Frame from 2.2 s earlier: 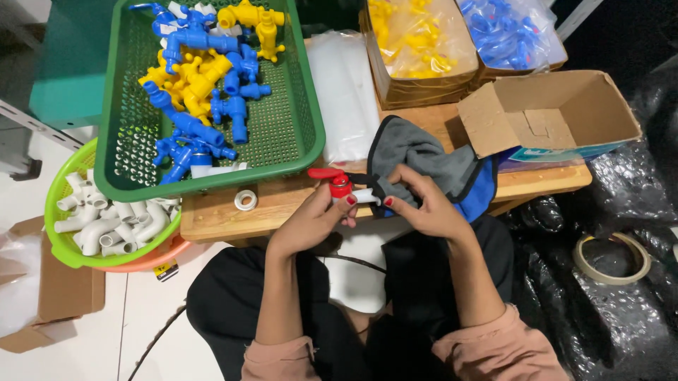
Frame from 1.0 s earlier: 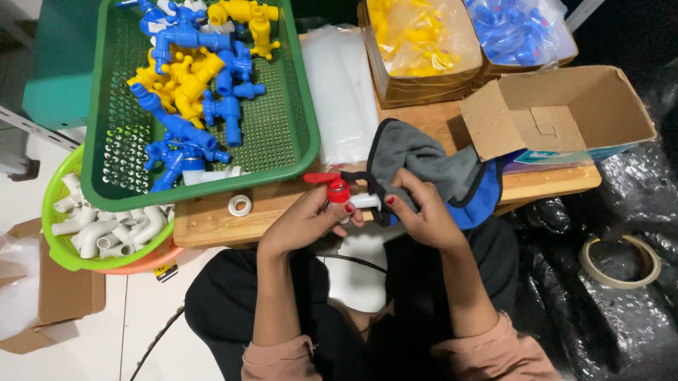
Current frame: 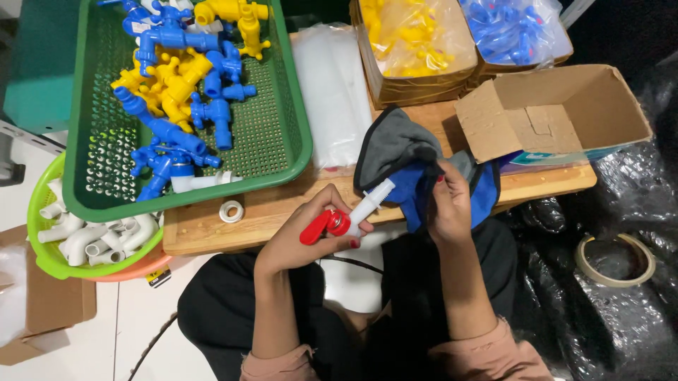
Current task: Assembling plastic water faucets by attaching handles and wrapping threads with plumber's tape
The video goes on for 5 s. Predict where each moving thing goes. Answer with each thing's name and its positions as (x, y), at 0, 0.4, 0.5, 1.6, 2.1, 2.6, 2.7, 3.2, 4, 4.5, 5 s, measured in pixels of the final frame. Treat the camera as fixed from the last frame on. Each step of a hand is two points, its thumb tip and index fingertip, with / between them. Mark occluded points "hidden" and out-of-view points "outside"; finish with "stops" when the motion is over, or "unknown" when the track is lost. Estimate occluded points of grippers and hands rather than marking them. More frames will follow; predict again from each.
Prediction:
white faucet with red handle: (349, 219) (357, 219) (355, 215) (351, 214) (355, 215) (358, 217) (356, 221) (358, 221) (353, 213) (345, 200) (346, 213)
left hand: (369, 248)/(355, 219) (363, 235)/(356, 212) (363, 234)/(357, 208) (362, 223)/(360, 202) (368, 231)/(361, 199) (369, 234)/(366, 197) (369, 235)/(368, 198) (370, 234)/(369, 203) (362, 226)/(363, 200) (353, 212)/(353, 201) (362, 218)/(362, 198)
right hand: (444, 173)/(432, 170) (462, 167)/(456, 149) (462, 169)/(454, 151) (380, 201)/(372, 188) (384, 213)/(373, 196) (382, 199)/(379, 195) (375, 204)/(372, 195) (379, 214)/(379, 198) (391, 199)/(380, 202) (390, 198)/(386, 182) (381, 174)/(374, 177)

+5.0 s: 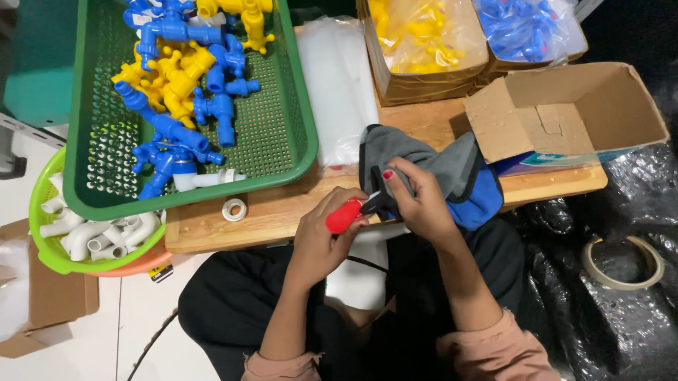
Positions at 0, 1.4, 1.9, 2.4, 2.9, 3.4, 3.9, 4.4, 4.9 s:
white faucet with red handle: (352, 213) (357, 209) (358, 213) (356, 210) (351, 208) (360, 215) (350, 204) (362, 225) (320, 218)
left hand: (369, 219)/(368, 198) (371, 220)/(369, 200) (373, 226)/(374, 195) (371, 220)/(362, 208) (353, 216)/(347, 189) (374, 232)/(368, 195) (355, 212)/(356, 202) (372, 233)/(374, 205) (309, 215)/(322, 200)
right hand: (387, 173)/(380, 176) (391, 209)/(388, 195) (377, 220)/(373, 200) (381, 208)/(372, 201) (374, 214)/(367, 205) (376, 196)/(388, 207) (373, 217)/(377, 210) (376, 178)/(394, 206) (423, 195)/(414, 209)

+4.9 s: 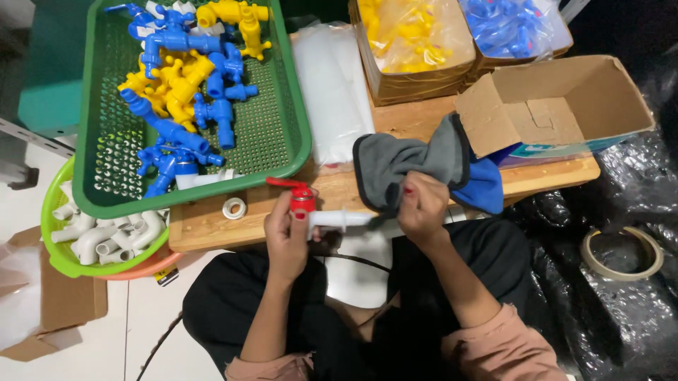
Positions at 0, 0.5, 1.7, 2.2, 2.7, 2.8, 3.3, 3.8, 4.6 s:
white faucet with red handle: (314, 213) (344, 208) (343, 189) (367, 187) (376, 190) (379, 187) (374, 188) (384, 186) (372, 192)
left hand: (302, 210)/(315, 196) (355, 224)/(333, 201) (343, 201)/(334, 183) (377, 204)/(359, 189) (387, 204)/(371, 189) (386, 203)/(370, 186) (380, 209)/(367, 193) (372, 208)/(369, 194) (367, 206)/(357, 180)
right hand: (412, 187)/(406, 202) (440, 161)/(420, 168) (439, 164)/(441, 138) (384, 200)/(392, 157) (403, 170)/(392, 186) (406, 171)/(394, 189) (378, 181)/(378, 183) (377, 197)/(381, 181) (385, 186)/(389, 178)

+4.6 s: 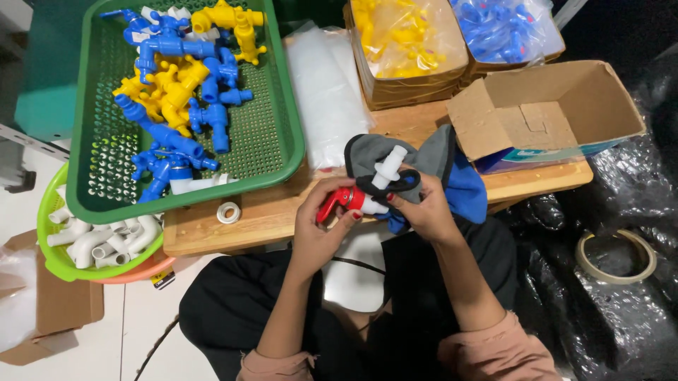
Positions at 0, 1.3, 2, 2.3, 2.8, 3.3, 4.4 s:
white faucet with red handle: (368, 196) (358, 155) (367, 166) (370, 178) (364, 172) (352, 177) (360, 176)
left hand: (363, 210)/(352, 184) (363, 173)/(381, 149) (376, 178)/(353, 139) (380, 190)/(373, 171) (370, 181)/(365, 156) (353, 183)/(362, 171) (378, 182)/(370, 174)
right hand: (381, 190)/(385, 183) (397, 170)/(400, 158) (415, 174)/(405, 162) (411, 173)/(408, 154) (404, 186)/(399, 168) (400, 190)/(396, 179) (409, 222)/(398, 180)

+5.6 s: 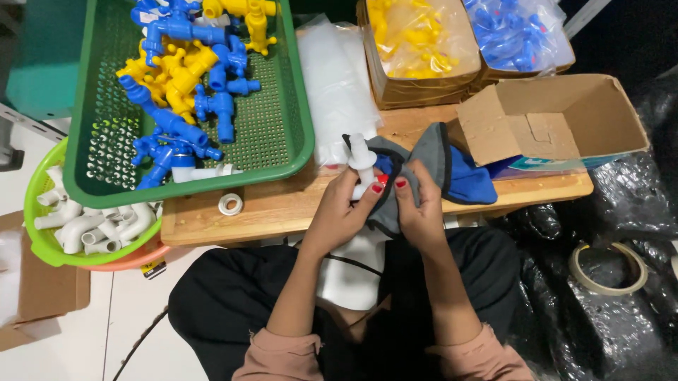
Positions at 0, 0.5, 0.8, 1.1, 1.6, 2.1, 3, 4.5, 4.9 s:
left hand: (381, 180)/(379, 174) (374, 178)/(379, 177) (376, 180)/(380, 178) (378, 180)/(380, 178) (378, 185)/(383, 178) (365, 174)/(380, 180) (372, 176)/(385, 175) (365, 178)/(382, 184) (358, 170)/(373, 162)
right hand: (401, 176)/(395, 181) (395, 193)/(396, 174) (395, 195)/(396, 178) (397, 195)/(398, 175) (397, 184)/(401, 187) (383, 196)/(397, 174) (415, 179)/(400, 178) (417, 182)/(407, 168) (400, 202)/(401, 174)

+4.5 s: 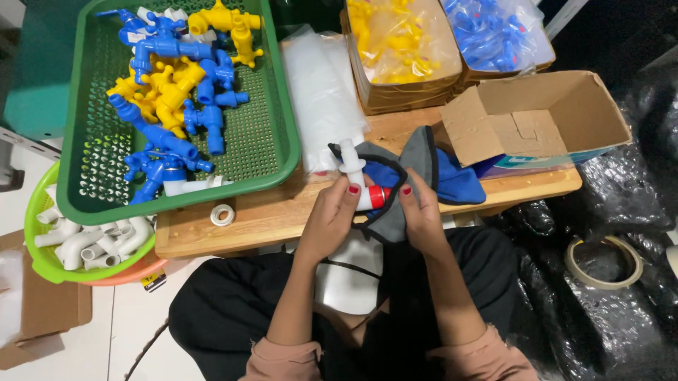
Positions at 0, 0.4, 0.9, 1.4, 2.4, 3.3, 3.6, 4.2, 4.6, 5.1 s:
white faucet with red handle: (361, 189) (359, 188) (359, 188) (357, 187) (361, 189) (358, 221) (354, 230) (241, 290) (207, 319) (246, 288)
grey and blue cloth: (414, 180) (415, 181) (413, 180) (413, 181) (419, 153) stops
small white plumber's tape roll: (222, 215) (222, 215) (222, 215) (222, 215) (222, 215) (222, 215) (222, 215) (222, 215) (223, 221) (293, 207)
left hand: (351, 184)/(370, 189) (343, 176)/(359, 168) (344, 179)/(361, 171) (342, 179)/(363, 176) (352, 183)/(354, 188) (353, 188)/(356, 218) (364, 210)/(369, 215) (261, 292)/(265, 277) (222, 321)/(228, 305) (268, 287)/(267, 269)
right hand: (405, 185)/(396, 172) (390, 206)/(390, 178) (393, 189)/(391, 185) (412, 192)/(411, 167) (406, 155)/(393, 136) (417, 192)/(412, 172) (395, 197)/(374, 198) (259, 236)/(245, 229) (215, 242)/(217, 220) (285, 224)/(286, 206)

